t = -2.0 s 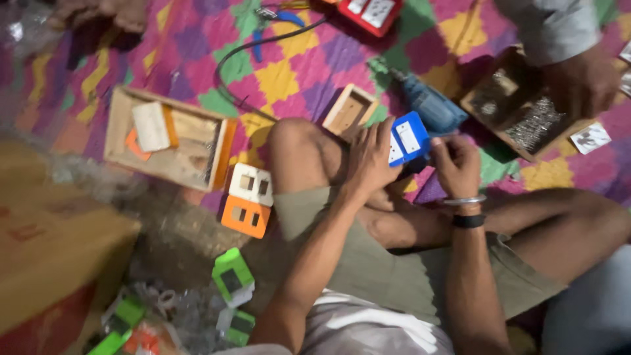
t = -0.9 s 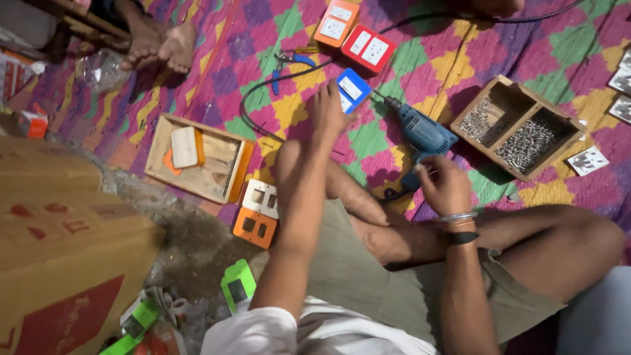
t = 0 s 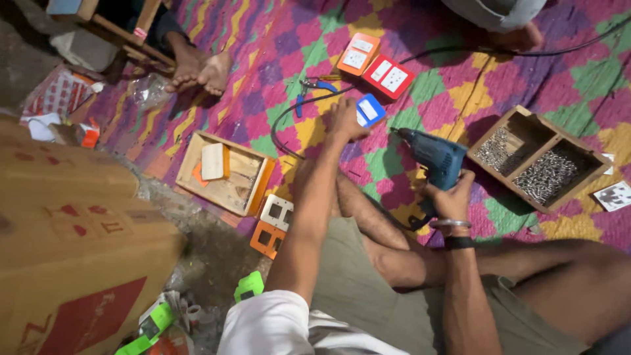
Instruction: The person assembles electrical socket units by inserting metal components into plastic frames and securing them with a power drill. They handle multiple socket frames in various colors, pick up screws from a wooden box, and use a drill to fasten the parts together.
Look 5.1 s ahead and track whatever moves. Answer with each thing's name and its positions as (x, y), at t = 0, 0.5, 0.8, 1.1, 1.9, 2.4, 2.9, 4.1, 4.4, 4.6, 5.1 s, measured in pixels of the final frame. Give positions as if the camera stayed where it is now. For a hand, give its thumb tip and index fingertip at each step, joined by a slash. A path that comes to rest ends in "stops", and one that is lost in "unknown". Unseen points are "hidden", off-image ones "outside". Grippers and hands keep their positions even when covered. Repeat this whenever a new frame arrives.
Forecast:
blue socket plate: (368, 111) (371, 119) (373, 129) (377, 124) (376, 125) (377, 125) (377, 126) (381, 124) (367, 129) (368, 108) (366, 123)
teal power drill: (437, 158) (435, 174) (429, 171) (433, 171) (427, 167) (423, 164) (422, 164) (414, 167) (436, 171) (442, 175) (425, 158)
left hand: (369, 132)/(352, 97) (372, 135)/(357, 110) (372, 132)/(362, 116) (379, 124)/(370, 114) (376, 128)/(369, 116) (376, 127)/(372, 114) (374, 130)/(372, 116) (376, 135)/(365, 114) (381, 124)/(379, 99) (377, 115)/(371, 104) (368, 130)/(368, 113)
right hand: (425, 184)/(452, 174) (423, 204)/(444, 176) (416, 201)/(440, 174) (420, 198)/(449, 169) (415, 196)/(441, 168) (412, 195)/(437, 167) (413, 194)/(439, 166) (406, 194)/(430, 166) (422, 199)/(451, 173) (430, 201)/(459, 177) (417, 187)/(436, 156)

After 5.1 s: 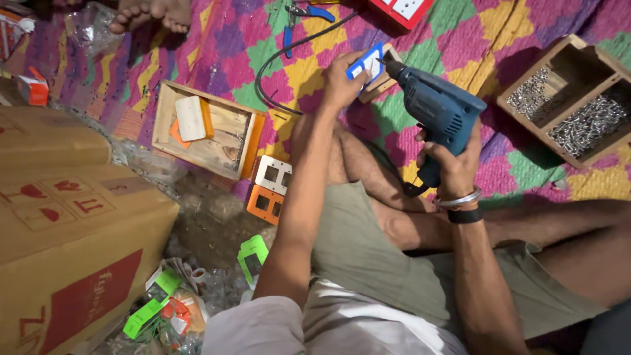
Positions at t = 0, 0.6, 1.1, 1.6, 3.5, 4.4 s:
blue socket plate: (367, 65) (373, 68) (375, 65) (376, 69) outside outside
teal power drill: (441, 108) (449, 109) (442, 118) (441, 116) (469, 110) (484, 105)
orange socket plate: hidden hidden hidden hidden outside (384, 54)
small wooden socket box: hidden hidden hidden hidden outside (390, 65)
left hand: (367, 74)/(367, 52) (371, 81)/(370, 63) (368, 80)/(363, 61) (370, 83)/(366, 66) outside (380, 86)/(378, 30)
right hand: (429, 144)/(454, 106) (439, 144)/(457, 110) (436, 152)/(455, 113) (434, 151)/(448, 113) (466, 142)/(460, 124) (463, 139)/(488, 110)

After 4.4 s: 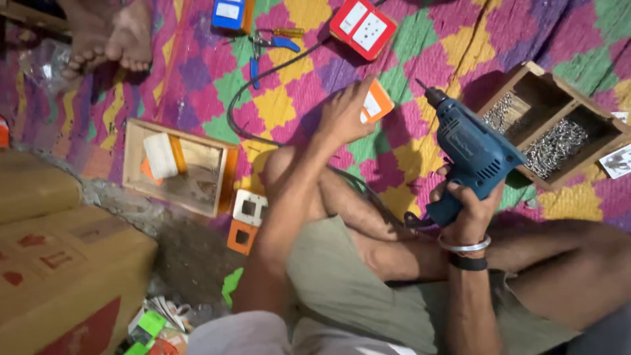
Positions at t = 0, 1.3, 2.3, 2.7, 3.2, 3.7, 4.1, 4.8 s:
teal power drill: (475, 150) (430, 160) (414, 168) (412, 176) (451, 166) (452, 163) (441, 164) (451, 161)
orange socket plate: (372, 103) (383, 105) (383, 105) (387, 109) (377, 102) (373, 101) (376, 105) (373, 108)
small wooden socket box: (379, 111) (384, 127) stops
left hand: (371, 117)/(367, 64) (373, 114)/(376, 86) (371, 117)/(365, 107) (366, 118)/(366, 105) (386, 101)/(383, 67) (365, 106)/(358, 88) (365, 116)/(360, 96) (371, 117)/(366, 94)
right hand: (455, 184)/(479, 153) (419, 201)/(446, 164) (410, 210)/(431, 171) (403, 210)/(429, 168) (436, 198)/(467, 166) (435, 202)/(461, 164) (428, 205)/(448, 161) (434, 204)/(452, 162)

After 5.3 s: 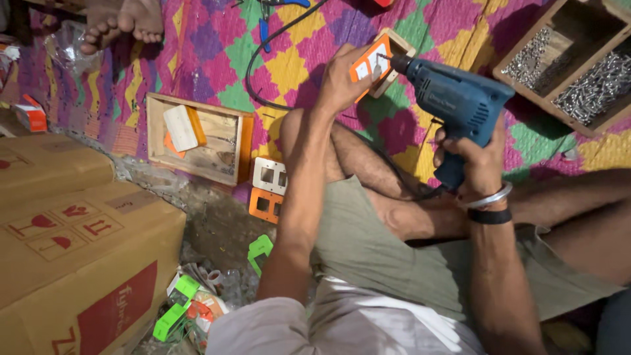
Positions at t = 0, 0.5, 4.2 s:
teal power drill: (460, 101) (475, 95) hidden
small wooden socket box: (392, 58) (381, 65) hidden
left hand: (376, 74)/(374, 48) (377, 83)/(348, 43) outside
right hand: (448, 144)/(461, 100) (462, 134)/(477, 96) outside

